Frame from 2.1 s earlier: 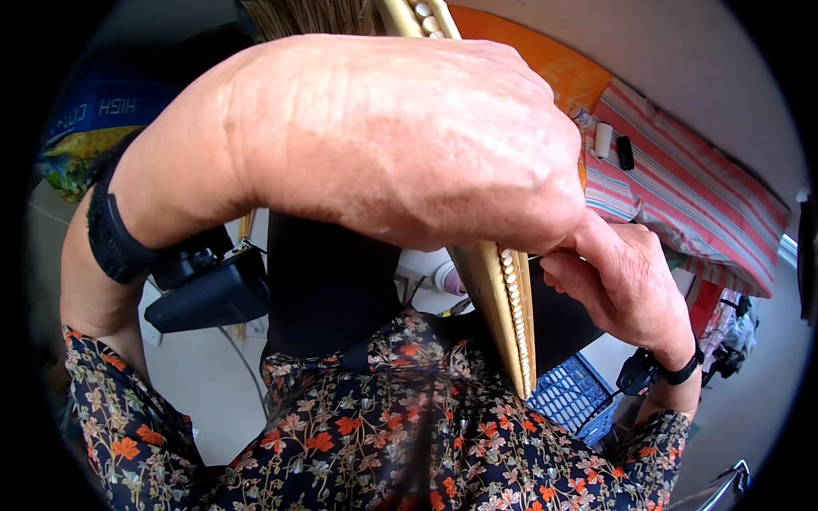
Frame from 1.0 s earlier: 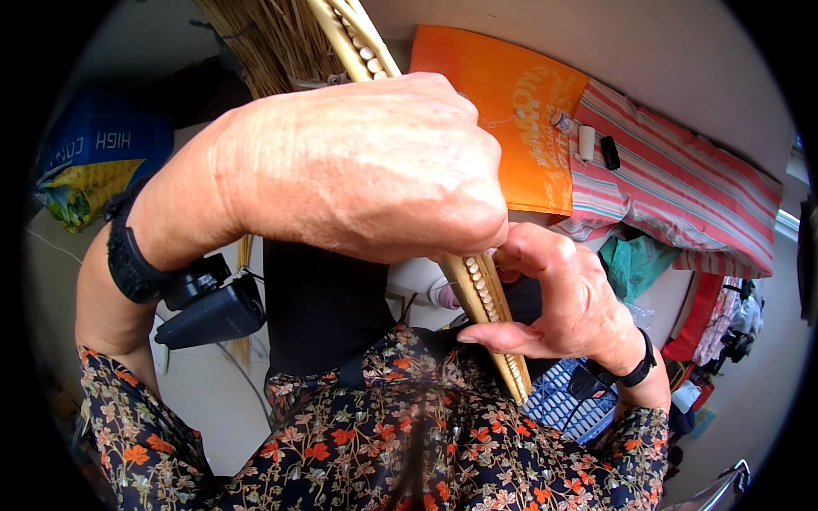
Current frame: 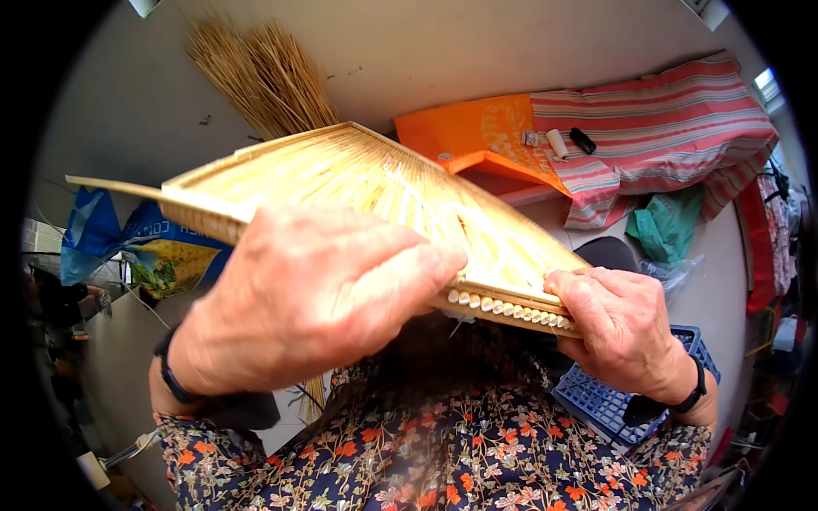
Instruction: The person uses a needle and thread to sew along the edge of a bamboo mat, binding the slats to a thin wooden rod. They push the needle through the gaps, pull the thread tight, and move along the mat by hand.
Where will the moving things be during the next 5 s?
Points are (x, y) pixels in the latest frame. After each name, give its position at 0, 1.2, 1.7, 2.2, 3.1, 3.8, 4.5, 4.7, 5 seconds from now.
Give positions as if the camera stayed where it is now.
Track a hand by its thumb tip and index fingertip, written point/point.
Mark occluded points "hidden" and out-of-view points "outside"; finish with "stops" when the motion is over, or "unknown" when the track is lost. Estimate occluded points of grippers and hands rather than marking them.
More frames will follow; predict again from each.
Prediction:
bamboo slat mat: (377, 198) (505, 174) (508, 172) (507, 170) (506, 168) (525, 174) (515, 174) (513, 170) (508, 165)
thin wooden rod: (224, 210) (349, 249) (361, 235) (366, 237) (368, 225) (375, 235) (367, 247) (368, 249) (359, 247)
left hand: (420, 302)/(434, 254) (434, 289)/(459, 263) (459, 277)/(466, 266) (462, 268)/(475, 253) (461, 268)/(484, 250) (469, 260)/(491, 248) (470, 273)/(487, 263) (470, 279)/(486, 266) (462, 288)/(477, 256)
right hand: (557, 320)/(555, 283) (565, 290)/(567, 276) (573, 280)/(573, 268) (578, 274)/(578, 263) (580, 271)/(577, 259) (587, 275)/(588, 261) (555, 282)/(563, 258) (509, 282)/(523, 274) (503, 286)/(515, 276)

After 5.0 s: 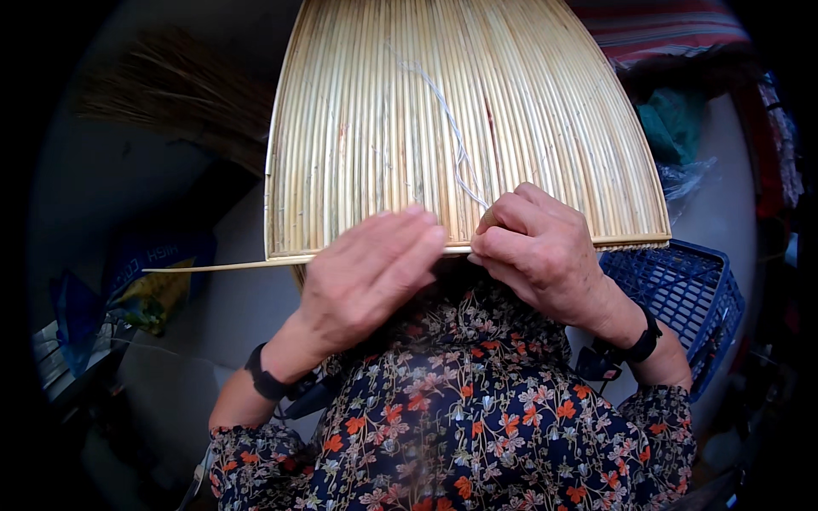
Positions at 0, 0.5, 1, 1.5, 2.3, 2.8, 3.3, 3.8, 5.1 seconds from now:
bamboo slat mat: (455, 105) (468, 108) (488, 120) (489, 116) (483, 112) (483, 112) (482, 112) (478, 108) (494, 93)
thin wooden rod: (299, 261) (319, 257) (361, 247) (367, 248) (363, 244) (364, 241) (347, 237) (351, 238) (331, 212)
left hand: (429, 271)/(436, 234) (362, 260)/(374, 244) (355, 257)/(367, 232) (378, 259)/(385, 236) (390, 253)/(386, 236) (435, 253)/(441, 232) (435, 246)/(441, 235) (447, 246)/(440, 240) (445, 196)/(442, 201)
right hand: (480, 256)/(490, 245) (482, 259)/(494, 251) (531, 260)/(539, 219) (517, 257)/(532, 235) (506, 253)/(524, 240) (505, 247)/(522, 237) (503, 248)/(520, 237) (500, 244)/(515, 233) (541, 277)/(559, 258)

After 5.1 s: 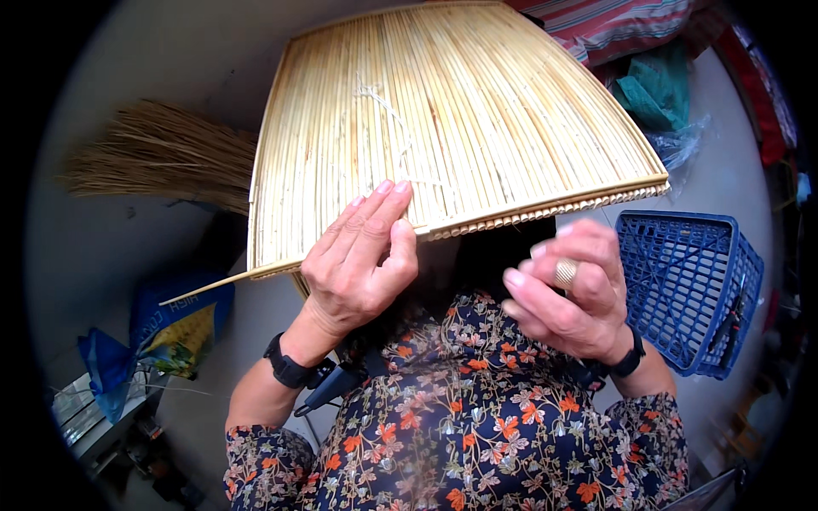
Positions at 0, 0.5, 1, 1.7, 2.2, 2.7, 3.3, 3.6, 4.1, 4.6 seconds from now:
bamboo slat mat: (428, 112) (438, 120) (430, 134) (422, 136) (431, 135) (443, 126) (436, 113) (426, 126) (408, 127) (398, 135)
thin wooden rod: (294, 262) (293, 305) (295, 315) (301, 315) (300, 314) (288, 310) (257, 307) (269, 304) (278, 307) (279, 311)
white thread: (404, 141) (404, 141) (404, 141) (404, 141) (404, 141) (417, 164) (394, 170) (507, 231) (509, 241) hidden
left hand: (400, 226)/(395, 233) (413, 255)/(410, 252) (419, 268)/(412, 262) (425, 272)/(429, 256) (425, 262)/(431, 250) (413, 256)/(423, 241) (386, 236)/(401, 212) (404, 244)/(413, 224) (408, 250)/(418, 235) (410, 259)/(414, 247)
right hand: (501, 296)/(505, 279) (505, 282)/(501, 258) (473, 268)/(476, 252) (470, 269)/(484, 263) (498, 302)/(493, 286) (464, 259)/(453, 213) (456, 293)/(452, 288) (577, 236)/(569, 226) (581, 211)/(579, 222) (581, 205)/(573, 212)

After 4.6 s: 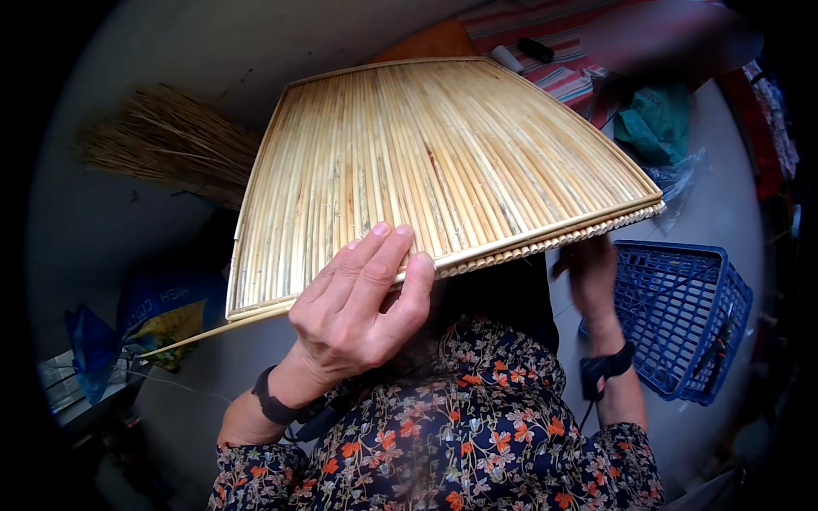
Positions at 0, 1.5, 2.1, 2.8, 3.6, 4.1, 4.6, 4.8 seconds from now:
bamboo slat mat: (417, 153) (414, 148) (412, 147) (415, 144) (415, 132) (430, 128) (438, 110) (424, 86)
thin wooden rod: (286, 308) (287, 296) (302, 292) (310, 288) (292, 291) (261, 255) (214, 226) (187, 234)
metal sewing needle: hidden (451, 262) (444, 266) (427, 271) (469, 261) (488, 257) (530, 223) (425, 180)
white thread: hidden (544, 234) (525, 248) (522, 243) (571, 240) (465, 244) (488, 196) (446, 143)
left hand: (416, 271)/(422, 259) (400, 279)/(398, 251) (401, 277)/(403, 264) (402, 265)/(401, 260) (399, 253)/(400, 242) (393, 235)/(392, 205) (358, 196)/(348, 156) (330, 171)/(315, 136)
right hand: (577, 233)/(569, 239) (473, 276)/(476, 263) (467, 286)/(464, 271) (450, 281)/(456, 273) (469, 284)/(488, 278) (519, 261)/(518, 256) (525, 242)/(528, 242) (440, 197)/(451, 202)

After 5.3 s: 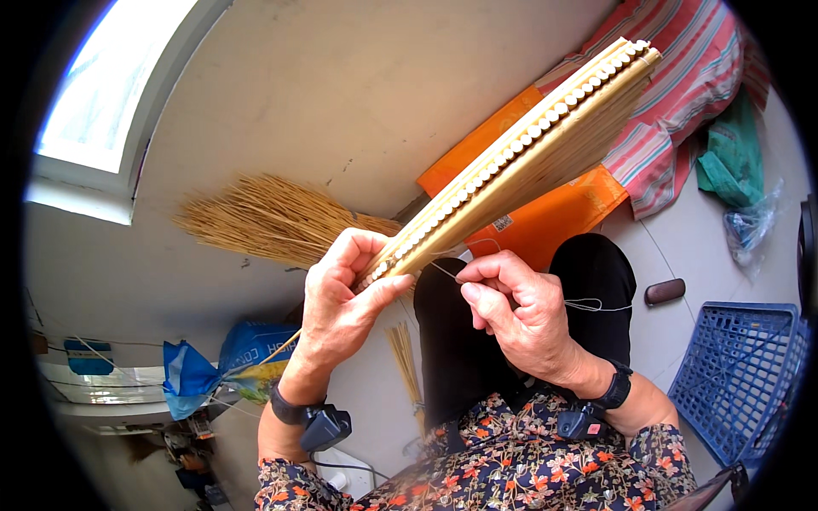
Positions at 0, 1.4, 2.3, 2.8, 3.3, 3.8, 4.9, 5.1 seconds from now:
bamboo slat mat: (492, 185) (486, 220) (477, 232) (479, 240) (493, 249) (485, 232) stops
thin wooden rod: (297, 336) (338, 334) (349, 345) (359, 355) (370, 353) (324, 343) (341, 351) (345, 353)
metal sewing needle: (446, 272) hidden hidden hidden hidden (504, 331) (488, 309) (485, 311)
white thread: (582, 304) (591, 309) (588, 317) (596, 324) (543, 313) (499, 303) (603, 322) (602, 323)
left hand: (410, 277)/(393, 249) (447, 320)/(431, 291) (454, 327)/(439, 305) (465, 333)/(450, 313) (480, 346)/(471, 327) (431, 305)/(414, 276) (450, 324)/(426, 300) (456, 330)/(435, 303)
right hand: (466, 289)/(459, 281) (493, 311)/(481, 308) (494, 315)/(484, 311) (503, 321)/(490, 312) (527, 339)/(518, 327) (517, 339)/(511, 341) (497, 315)/(483, 313) (499, 317)/(486, 316)

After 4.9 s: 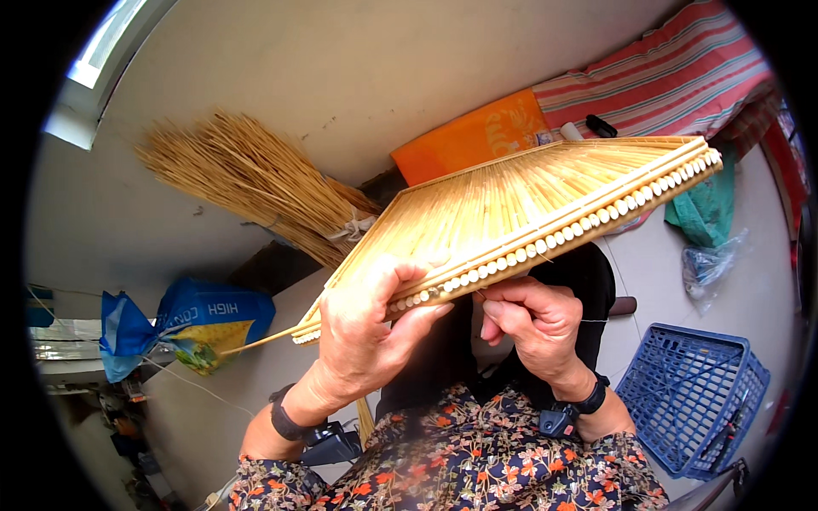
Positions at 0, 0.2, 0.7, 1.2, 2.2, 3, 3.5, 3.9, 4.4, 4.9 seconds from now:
bamboo slat mat: (492, 207) (491, 210) (492, 214) (469, 155) (467, 171) (469, 200) (472, 200) (477, 215) (482, 229) (471, 242)
thin wooden rod: (312, 322) (316, 324) (317, 321) (304, 327) (279, 338) (309, 334) (314, 333) (328, 336) (352, 339) (351, 342)
metal sewing needle: (479, 293) (476, 294) (468, 299) (460, 304) (423, 254) hidden hidden hidden (495, 296) (504, 319)
white thread: (593, 321) (592, 321) (585, 319) (463, 261) (453, 237) (573, 313) (574, 315) (578, 311) (490, 336) hidden
left hand: (435, 304)/(416, 275) (441, 311)/(425, 279) (442, 310)/(428, 278) (389, 264)/(370, 237) (390, 269)/(371, 240) (424, 303)/(402, 275) (433, 308)/(409, 279) (453, 316)/(436, 290) (470, 323)/(472, 292) (469, 328)/(471, 311)
right hand: (488, 300)/(473, 297) (489, 303)/(474, 300) (480, 308)/(469, 296) (476, 313)/(459, 309) (442, 274)/(425, 267) (463, 289)/(448, 285) (468, 288)/(456, 292) (497, 309)/(494, 267) (546, 318)/(502, 295) (541, 362)/(554, 335)

